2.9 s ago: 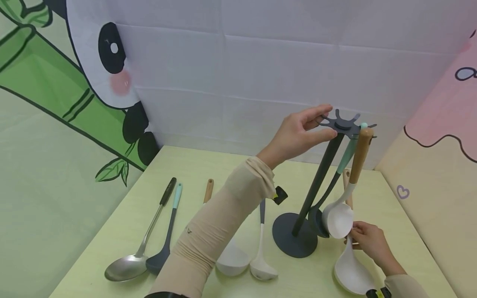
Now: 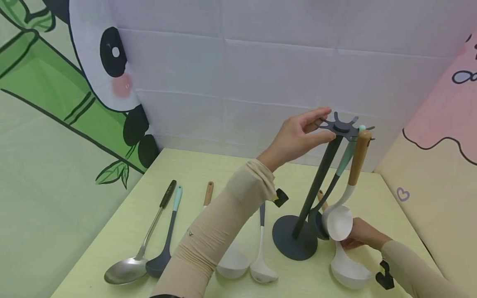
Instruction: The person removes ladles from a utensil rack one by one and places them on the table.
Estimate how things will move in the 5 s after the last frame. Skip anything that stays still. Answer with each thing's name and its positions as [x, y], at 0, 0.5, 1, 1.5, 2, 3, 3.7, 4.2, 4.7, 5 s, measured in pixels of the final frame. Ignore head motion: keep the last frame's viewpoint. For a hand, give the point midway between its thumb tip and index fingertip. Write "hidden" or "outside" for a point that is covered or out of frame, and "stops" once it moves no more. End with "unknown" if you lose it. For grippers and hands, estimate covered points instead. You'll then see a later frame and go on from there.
white ladle with wooden handle: [338, 246] [344, 254] stops
white spouted ladle with wooden handle: [350, 190] [350, 190] [350, 190] [349, 190] [348, 193] [345, 196] [345, 198] [348, 200] [352, 202] [356, 204]
right hand: [331, 232] [363, 191] [353, 173] [338, 179] [338, 182] [335, 184] [336, 185] [338, 188] [342, 190] [345, 192]

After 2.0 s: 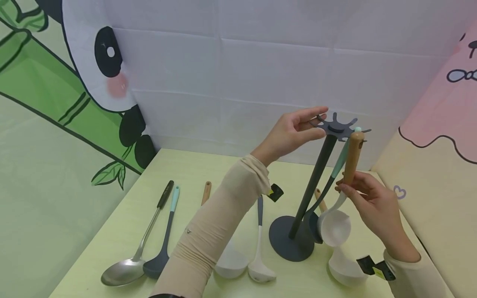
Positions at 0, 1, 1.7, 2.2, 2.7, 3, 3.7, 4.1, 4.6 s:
white spouted ladle with wooden handle: [344, 192] [341, 195] [342, 197] [344, 199] [348, 201] [352, 203] [362, 205] [375, 204] [383, 203]
right hand: [334, 181] [331, 183] [332, 184] [334, 187] [338, 188] [341, 191] [349, 192] [362, 191] [371, 190]

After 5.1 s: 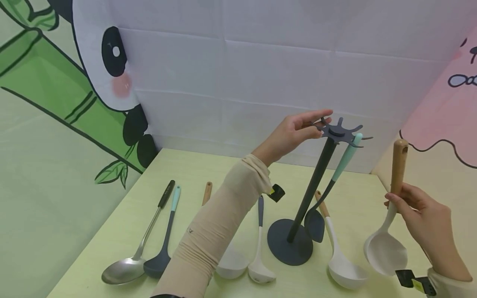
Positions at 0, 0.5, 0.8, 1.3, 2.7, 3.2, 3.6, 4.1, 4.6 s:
white spouted ladle with wooden handle: [393, 207] [402, 212] [400, 214] [395, 210] [375, 223] [373, 225] [372, 226] [369, 228] [367, 228]
right hand: [381, 190] [389, 192] [387, 195] [382, 191] [359, 202] [355, 205] [354, 207] [350, 207] [348, 209]

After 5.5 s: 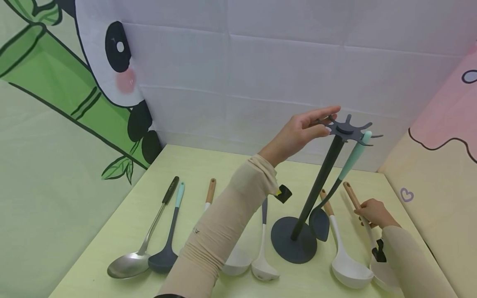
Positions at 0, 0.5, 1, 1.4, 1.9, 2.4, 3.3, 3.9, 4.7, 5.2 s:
white spouted ladle with wooden handle: [370, 232] [368, 231] [369, 223] [369, 222] [368, 223] [368, 223] [370, 228] stops
dark ladle with mint handle: [337, 184] [337, 184] [337, 184] [337, 184] [337, 184] [337, 184] [337, 184] [337, 184] [338, 182] [342, 175]
left hand: [327, 120] [328, 120] [330, 116] [330, 116] [330, 116] [330, 116] [327, 119] [324, 124] [334, 124] [338, 113]
right hand: [349, 212] [347, 212] [345, 207] [344, 208] [343, 209] [342, 209] [350, 194] [344, 167] [330, 175] [335, 167]

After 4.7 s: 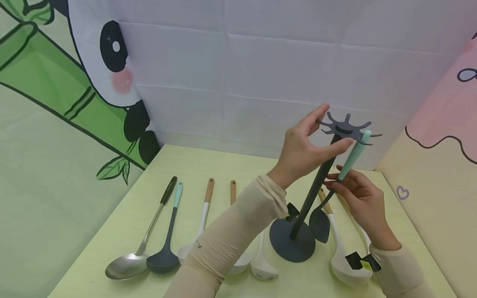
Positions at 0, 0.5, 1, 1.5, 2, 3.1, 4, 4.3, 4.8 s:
dark ladle with mint handle: [337, 184] [339, 177] [345, 171] [346, 172] [348, 178] [373, 196] [410, 181] [415, 179] [428, 180]
left hand: [330, 123] [334, 112] [335, 104] [332, 104] [326, 110] [316, 120] [321, 108] [322, 105] [324, 103]
right hand: [327, 177] [333, 168] [341, 160] [342, 162] [341, 170] [358, 190] [400, 168] [406, 166] [417, 165]

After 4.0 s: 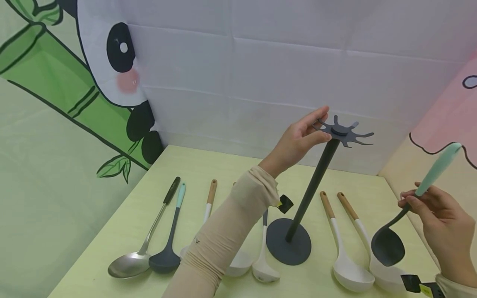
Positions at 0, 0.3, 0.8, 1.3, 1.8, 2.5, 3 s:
dark ladle with mint handle: [414, 200] [419, 198] [434, 199] [434, 205] [435, 222] [431, 238] [423, 235]
right hand: [401, 188] [408, 186] [420, 186] [422, 194] [424, 211] [421, 224] [414, 220]

